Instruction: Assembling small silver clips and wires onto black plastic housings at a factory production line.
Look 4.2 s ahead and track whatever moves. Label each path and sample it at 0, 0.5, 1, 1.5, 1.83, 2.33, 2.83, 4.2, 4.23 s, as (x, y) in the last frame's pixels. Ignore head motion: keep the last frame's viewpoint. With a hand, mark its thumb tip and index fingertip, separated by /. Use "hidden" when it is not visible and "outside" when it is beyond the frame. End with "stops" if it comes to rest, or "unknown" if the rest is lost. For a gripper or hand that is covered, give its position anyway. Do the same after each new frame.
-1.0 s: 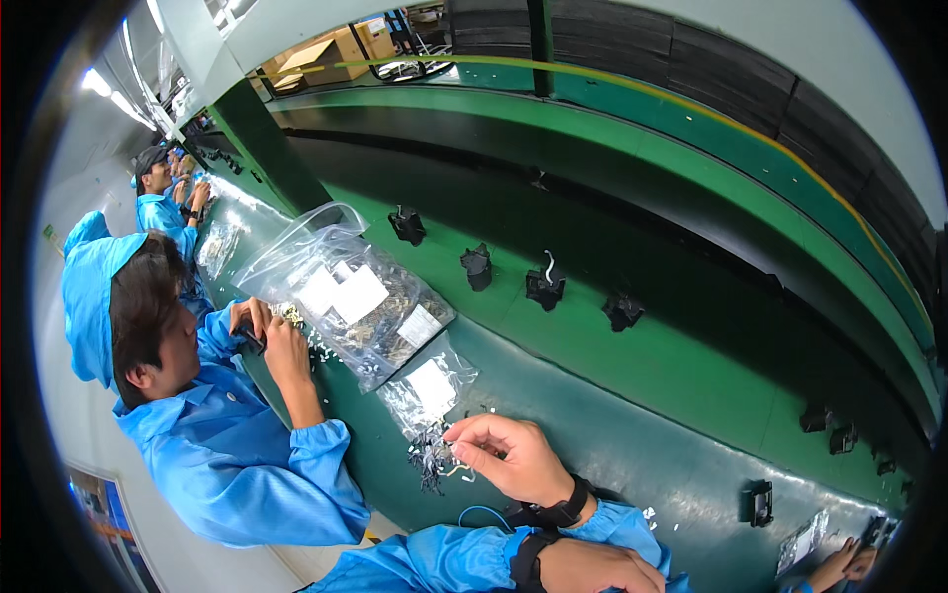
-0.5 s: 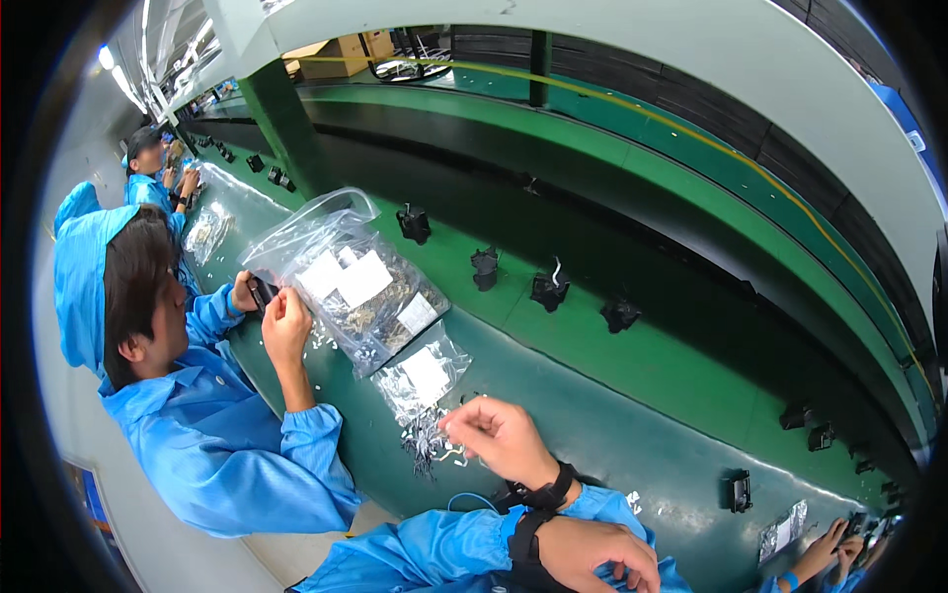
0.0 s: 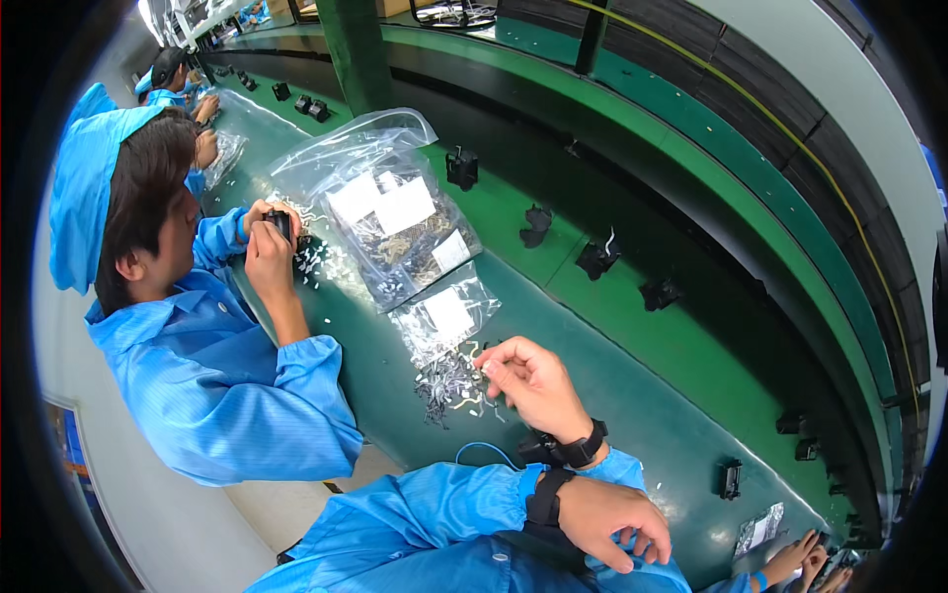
small thin flex ribbon cable: (477, 360) (579, 352) (619, 355) (540, 355) (596, 406) (627, 473) (630, 475) (639, 519) (639, 519)
left hand: (621, 573)/(657, 561) (603, 516)/(624, 500) (604, 365)/(604, 360) (513, 355)/(524, 343) (594, 402)/(604, 386) (627, 472)/(641, 455) (632, 470)/(644, 460) (643, 510)/(651, 505) (644, 510)/(652, 505)
right hand: (491, 364)/(490, 366) (612, 333)/(603, 337) (640, 351)/(646, 329) (539, 390)/(541, 371) (628, 405)/(627, 384) (640, 477)/(649, 458) (648, 480)/(654, 473) (645, 511)/(656, 505) (645, 509)/(657, 505)

